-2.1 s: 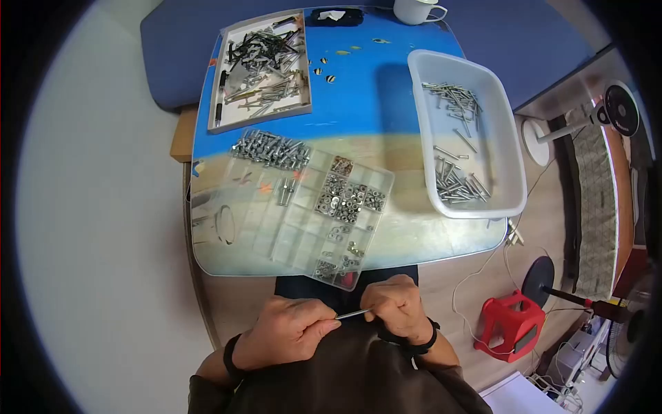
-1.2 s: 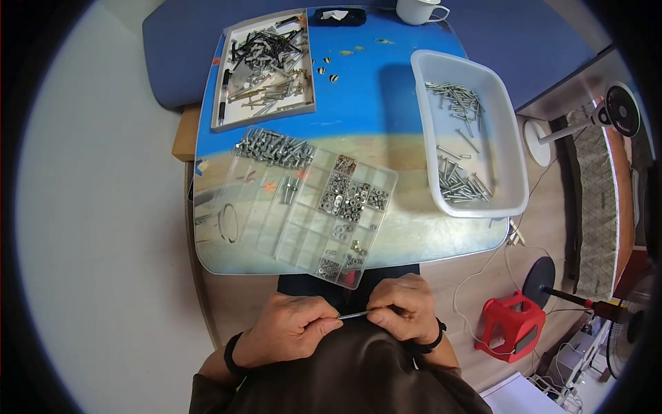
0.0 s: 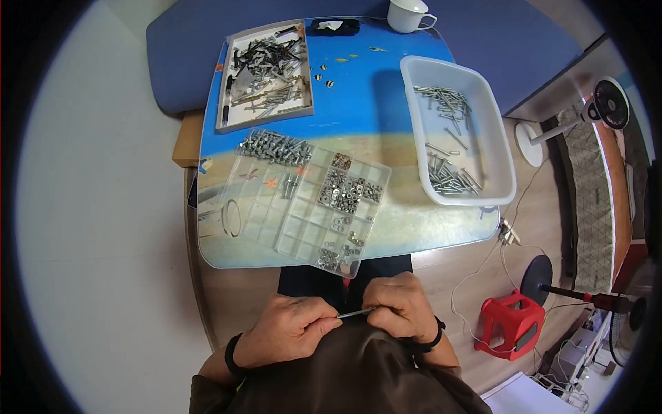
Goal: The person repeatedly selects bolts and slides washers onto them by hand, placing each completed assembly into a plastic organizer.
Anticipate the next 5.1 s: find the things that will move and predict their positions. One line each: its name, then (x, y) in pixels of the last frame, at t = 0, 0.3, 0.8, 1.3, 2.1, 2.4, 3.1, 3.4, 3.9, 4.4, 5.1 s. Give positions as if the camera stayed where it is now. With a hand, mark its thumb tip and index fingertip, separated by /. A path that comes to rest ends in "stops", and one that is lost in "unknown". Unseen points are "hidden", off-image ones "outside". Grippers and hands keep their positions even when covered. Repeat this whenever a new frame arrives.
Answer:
long silver bolt: (354, 314) (355, 315) (355, 315) (352, 314) (351, 309) (350, 310) (345, 306) (349, 301) (344, 298) (330, 292) (310, 270)
small silver nut: (370, 309) (371, 311) (370, 313) (364, 312) hidden hidden hidden (358, 299) (352, 297) (337, 290) (313, 268)
left hand: (341, 324)/(331, 323) (341, 325)/(333, 323) (340, 325)/(333, 322) (337, 320)/(331, 319) (342, 316)/(333, 314) (341, 317)/(333, 314) (337, 314)/(328, 313) (335, 311)/(326, 308) (330, 309)/(320, 305) (318, 302)/(306, 299) (299, 278)/(289, 274)
right hand: (358, 329)/(369, 311) (361, 322)/(373, 312) (356, 321)/(371, 308) (356, 323)/(370, 313) (359, 311)/(371, 305) (355, 322)/(366, 306) (352, 315)/(364, 306) (346, 309)/(359, 300) (340, 306)/(353, 298) (324, 297)/(337, 289) (305, 272)/(320, 272)

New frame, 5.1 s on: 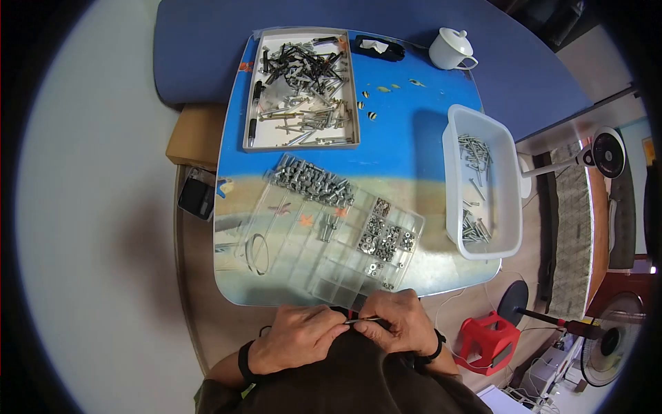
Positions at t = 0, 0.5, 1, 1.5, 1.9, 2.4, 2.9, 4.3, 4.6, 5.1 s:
long silver bolt: (359, 321) (343, 314) (312, 229) (315, 226) (317, 227) stops
small silver nut: (362, 320) (347, 314) (315, 229) (324, 226) (324, 226) hidden hidden hidden hidden hidden
left hand: (343, 326)/(337, 324) (327, 324)/(321, 323) (314, 243)/(303, 247) (319, 244)/(309, 242) (315, 244)/(313, 229) (321, 243)/(318, 229) (316, 241)/(317, 234) (330, 241)/(323, 232) (329, 239)/(325, 227) (325, 239)/(319, 233)
right hand: (357, 325)/(366, 321) (350, 322)/(357, 306) (377, 333)/(380, 327) (402, 324)/(404, 319) (393, 323)/(394, 317) (396, 320)/(393, 314) (409, 322)/(405, 314) (466, 232)/(464, 227) (467, 223)/(467, 213) (480, 213)/(479, 201)

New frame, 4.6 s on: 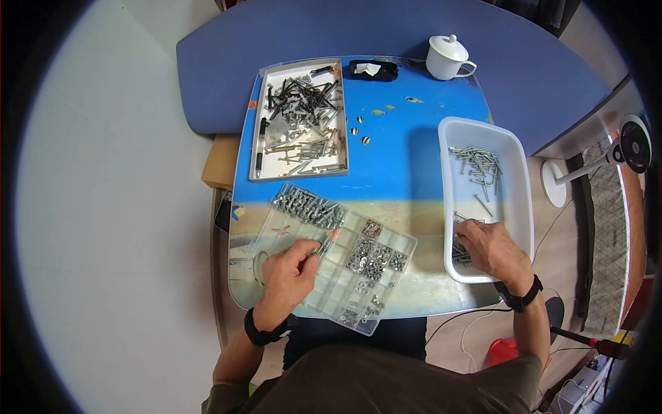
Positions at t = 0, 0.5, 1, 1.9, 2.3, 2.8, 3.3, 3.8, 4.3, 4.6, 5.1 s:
long silver bolt: hidden (476, 226) (409, 324) (299, 295) (300, 299) (298, 300) (318, 320) (338, 343) (355, 347) (364, 341) (368, 335)
small metal washer: hidden hidden hidden hidden hidden hidden (329, 312) (349, 338) (365, 344) (375, 338) (359, 339)
left hand: (318, 258)/(315, 247) (315, 258)/(311, 252) (325, 310)/(321, 297) (297, 300)/(291, 297) (296, 300)/(289, 297) (295, 300)/(287, 298) (308, 330)/(302, 328) (329, 351)/(323, 347) (344, 353)/(341, 353) (351, 348)/(348, 348) (357, 342)/(354, 341)
right hand: (463, 242)/(461, 232) (474, 231)/(471, 219) (401, 333)/(408, 325) (360, 268)/(356, 260) (358, 269)/(351, 260) (358, 265)/(353, 259) (331, 308)/(343, 306) (349, 343)/(355, 339) (364, 349)/(363, 339) (375, 342)/(376, 335) (365, 342)/(365, 334)

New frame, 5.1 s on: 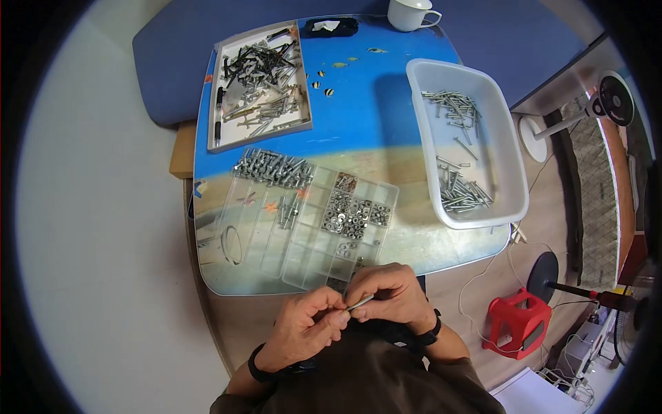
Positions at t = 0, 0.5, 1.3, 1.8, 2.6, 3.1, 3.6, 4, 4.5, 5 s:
long silver bolt: (359, 303) (357, 321) (311, 280) (308, 272) (305, 275) (304, 276) (306, 280) (312, 301) (359, 335) (387, 335)
small metal washer: (349, 309) (343, 331) hidden hidden hidden hidden hidden hidden hidden hidden
small silver nut: hidden hidden hidden hidden hidden hidden (348, 233) (347, 291) (389, 320) (401, 329)
left hand: (347, 313)/(343, 313) (337, 329)/(341, 330) (295, 290)/(295, 285) (292, 283)/(291, 278) (290, 286)/(287, 281) (292, 288)/(288, 279) (290, 286)/(290, 281) (293, 306)/(297, 300) (346, 345)/(356, 340) (373, 345)/(376, 339)
right hand: (356, 313)/(355, 302) (341, 340)/(338, 328) (360, 224)/(356, 211) (355, 223)/(353, 216) (367, 229)/(351, 214) (357, 223)/(356, 216) (352, 239)/(354, 233) (348, 296)/(347, 283) (394, 321)/(386, 313) (407, 330)/(401, 321)

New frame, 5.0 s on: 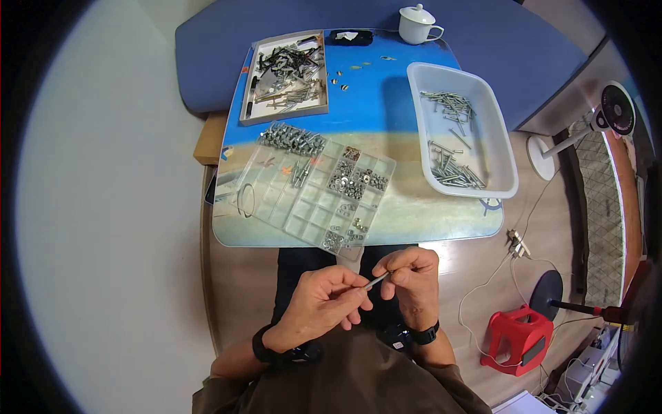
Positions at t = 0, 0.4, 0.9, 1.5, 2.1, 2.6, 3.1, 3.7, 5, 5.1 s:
long silver bolt: (375, 280) (376, 284) (362, 288) (346, 293) (341, 299) (344, 301) (346, 290) (349, 303) (348, 298) (347, 297)
small silver nut: (389, 273) (388, 278) (372, 284) (359, 291) (357, 298) (358, 300) (359, 288) (363, 301) (355, 296) (354, 297)
left hand: (361, 290)/(365, 287) (363, 292)/(366, 290) (352, 298)/(353, 293) (330, 296)/(335, 288) (324, 297)/(329, 305) (333, 307)/(338, 306) (333, 300)/(335, 296) (335, 309)/(338, 306) (336, 302)/(338, 298) (338, 303)/(340, 299)
right hand: (395, 272)/(390, 267) (387, 280)/(387, 273) (374, 282)/(379, 281) (352, 295)/(363, 287) (350, 301)/(353, 293) (356, 299)/(366, 306) (363, 289)/(368, 286) (363, 278)/(365, 273) (359, 279)/(358, 261) (355, 284)/(351, 271)

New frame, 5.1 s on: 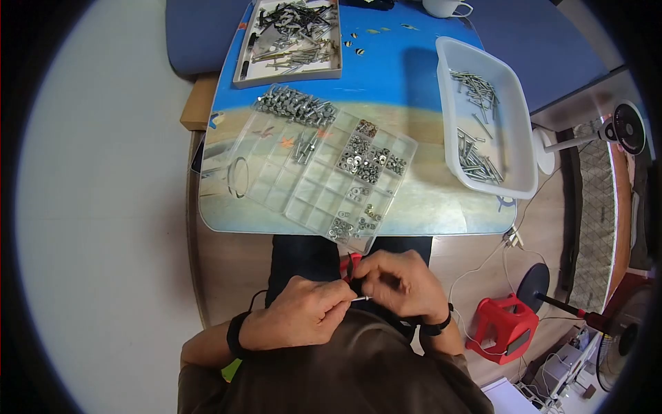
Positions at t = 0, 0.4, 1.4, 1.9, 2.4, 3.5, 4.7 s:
long silver bolt: (359, 299) (361, 297) (355, 292) (353, 280) (279, 141) (297, 142) (297, 142)
small silver nut: (366, 298) (365, 296) (357, 290) (351, 280) (278, 144) (296, 144) (296, 144)
left hand: (348, 304)/(351, 302) (347, 300)/(350, 298) (342, 297)/(344, 291) (339, 289)/(340, 282) (271, 156)/(269, 153) (292, 158)/(286, 147) (297, 201)/(299, 195)
right hand: (367, 283)/(364, 269) (369, 279)/(371, 257) (364, 282)/(361, 260) (367, 265)/(366, 255) (366, 275)/(367, 271) (413, 272)/(411, 263) (503, 166)/(509, 155)

